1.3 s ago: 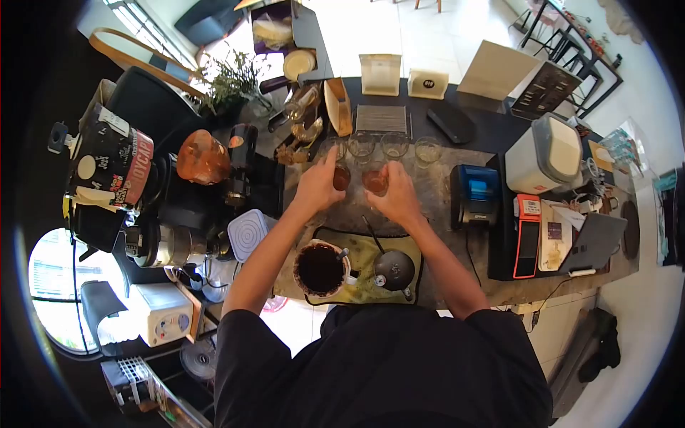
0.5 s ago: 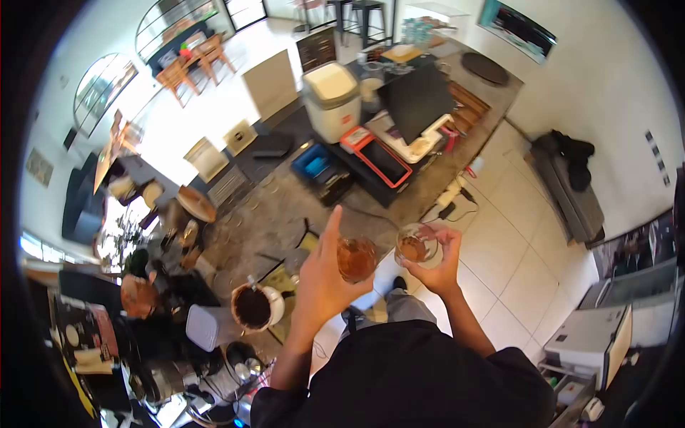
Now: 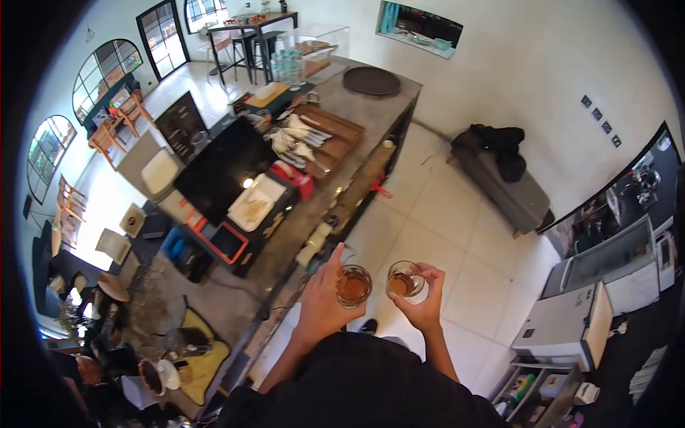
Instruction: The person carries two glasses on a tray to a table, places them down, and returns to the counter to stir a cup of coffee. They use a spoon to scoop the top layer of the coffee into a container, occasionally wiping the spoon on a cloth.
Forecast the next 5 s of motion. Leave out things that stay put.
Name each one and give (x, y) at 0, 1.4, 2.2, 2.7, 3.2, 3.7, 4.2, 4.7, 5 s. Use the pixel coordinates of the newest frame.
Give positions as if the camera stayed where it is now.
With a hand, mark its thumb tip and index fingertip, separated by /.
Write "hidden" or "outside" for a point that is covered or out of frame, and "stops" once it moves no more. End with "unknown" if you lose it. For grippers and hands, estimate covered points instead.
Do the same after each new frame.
glass of amber drink: (353, 286) (383, 82) (359, 75) (361, 76) (361, 76) (390, 76) (432, 57) (426, 51) (406, 40)
glass of amber drink: (405, 279) (405, 88) (364, 73) (366, 73) (366, 73) (396, 75) (438, 58) (432, 51) (410, 40)
round dark serving tray: (371, 81) (371, 81) (371, 81) (371, 81) (374, 86) (400, 87) (441, 69) (434, 62) (413, 49)
left hand: (362, 304)/(337, 244) (390, 85)/(371, 68) (366, 76)/(348, 66) (360, 76)/(344, 71) (348, 93)/(341, 92) (372, 87)/(367, 87) (416, 63)/(414, 65) (413, 59)/(410, 62) (394, 47)/(390, 53)
right hand: (388, 294)/(421, 274) (404, 88)/(408, 78) (367, 72)/(366, 64) (379, 70)/(381, 65) (392, 83)/(392, 80) (420, 89)/(420, 88) (459, 74)/(459, 73) (452, 64)/(452, 64) (429, 51)/(429, 50)

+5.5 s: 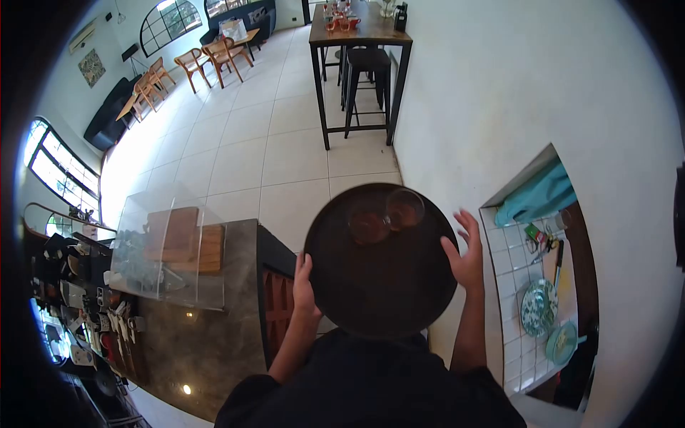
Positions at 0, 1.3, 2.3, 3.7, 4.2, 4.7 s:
glass of amber drink: (369, 225) (328, 44) (323, 44) hidden hidden hidden
glass of amber drink: (404, 210) (357, 30) (353, 14) hidden hidden hidden
round dark serving tray: (381, 261) (341, 60) (339, 59) (327, 77) (315, 128) (352, 260)
left hand: (307, 255)/(312, 244) (306, 63)/(308, 63) (312, 62)/(311, 63) (313, 87)/(312, 87) (330, 141)/(319, 146) (399, 274)/(396, 277)
right hand: (442, 238)/(463, 209) (351, 33)/(358, 25) (350, 22)/(354, 16) (328, 23)/(330, 17) (316, 101)/(313, 110) (338, 214)/(336, 223)

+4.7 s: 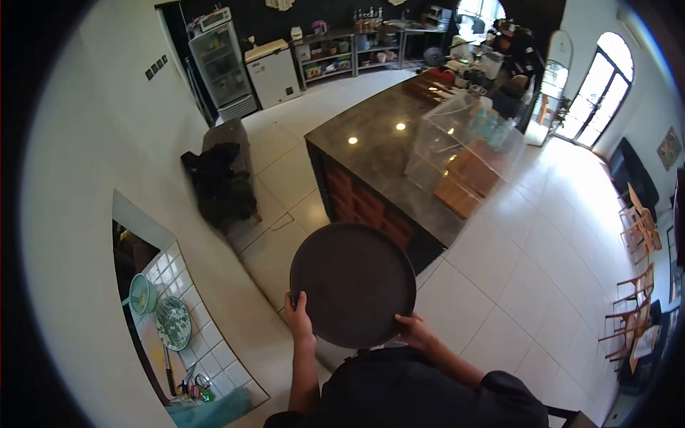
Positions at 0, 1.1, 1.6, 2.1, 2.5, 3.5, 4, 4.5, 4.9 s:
round dark serving tray: (352, 286) (387, 160) (377, 133) stops
left hand: (303, 291)/(305, 290) (269, 122)/(262, 131) (308, 80)/(312, 77) (339, 39)/(345, 45) (367, 20)/(376, 28) (433, 19)/(434, 25) (462, 36)/(463, 40) (480, 44)/(477, 43) (488, 44)/(483, 47)
right hand: (395, 315)/(392, 308) (378, 180)/(392, 191) (322, 81)/(311, 82) (330, 42)/(337, 39) (373, 25)/(366, 26) (426, 22)/(434, 22) (454, 32)/(458, 34) (475, 54)/(474, 52) (476, 48)/(473, 49)

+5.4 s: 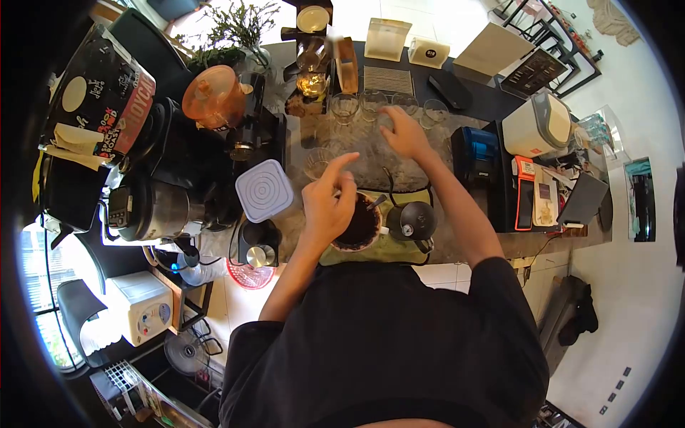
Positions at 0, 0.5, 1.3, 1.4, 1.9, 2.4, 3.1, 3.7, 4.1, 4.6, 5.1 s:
empty clear glass: (344, 108) (344, 108) (345, 135) stops
empty clear glass: (372, 106) (374, 104) (376, 129) stops
empty clear glass: (404, 104) (404, 104) (404, 104) (404, 104) (405, 109) (408, 136) stops
empty clear glass: (433, 112) (433, 112) (433, 112) (433, 112) (433, 112) (433, 112) (436, 145) stops
metal stirring spoon: (379, 200) hidden hidden hidden hidden hidden hidden (368, 211) (359, 219) hidden hidden
left hand: (350, 179)/(353, 161) (382, 196)/(378, 181) (379, 200)/(377, 181) (381, 202)/(379, 183) (379, 204)/(377, 185) (379, 200)/(377, 191) (360, 195)/(363, 187) (327, 205)/(331, 189) (315, 216)/(325, 202) (318, 218)/(324, 202) (344, 224)/(344, 211)
right hand: (382, 127)/(381, 111) (367, 122)/(364, 106) (353, 151)/(354, 145) (355, 153)/(354, 144) (403, 123)/(400, 115) (415, 136)/(410, 126) (434, 157)/(433, 149) (373, 212)/(378, 209) (366, 216)/(371, 214) (359, 215)/(362, 210) (345, 225)/(351, 219)

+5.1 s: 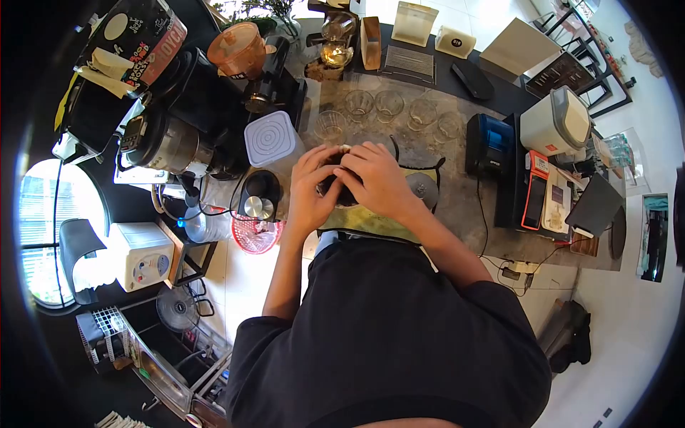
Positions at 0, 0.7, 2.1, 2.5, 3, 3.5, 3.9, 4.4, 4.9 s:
dark gooseneck kettle: (421, 192) (413, 194) (422, 191) (413, 184) (398, 176) (385, 184) (383, 196) (393, 212) (412, 214)
metal stirring spoon: hidden hidden (310, 160) (302, 163) (295, 168) stops
left hand: (340, 178)/(342, 165) (321, 178)/(314, 186) (326, 157)/(325, 157) (320, 158)/(323, 158) (312, 160)/(317, 161) stops
right hand: (339, 176)/(345, 171) (426, 214)/(418, 225) (436, 212)/(450, 230) (428, 202)/(442, 221) (414, 196)/(432, 213) (401, 202)/(423, 218) (399, 219)/(422, 228) (409, 238)/(433, 244) (430, 238)/(456, 250)

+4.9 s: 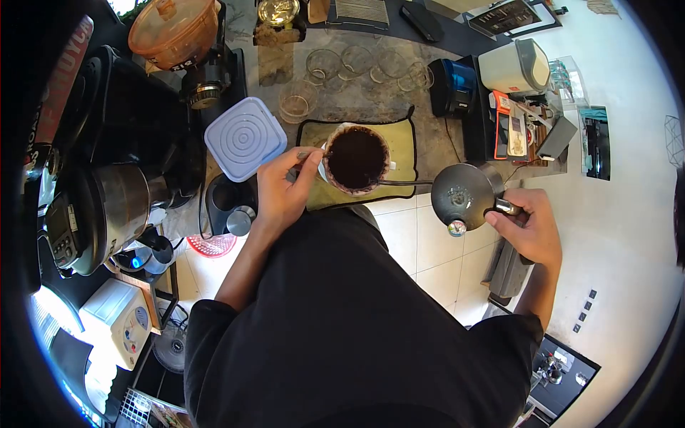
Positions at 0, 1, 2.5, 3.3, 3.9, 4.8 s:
dark gooseneck kettle: (464, 196) (471, 159) (467, 195) (412, 160) stops
square blue container lid: (244, 138) (244, 138) (259, 131) (194, 173) (201, 192) (199, 192)
metal stirring spoon: (295, 170) (300, 168) (312, 166) stops
left hand: (317, 154)/(319, 152) (318, 157)/(317, 153) (278, 159)/(250, 90) (197, 183)/(162, 146) (197, 202)/(171, 172) (194, 202)/(168, 172)
right hand: (488, 216)/(506, 219) (492, 171)/(506, 180) (475, 189)/(473, 201) (452, 160)/(435, 166) (246, 150)/(247, 146) (244, 140)/(257, 130)

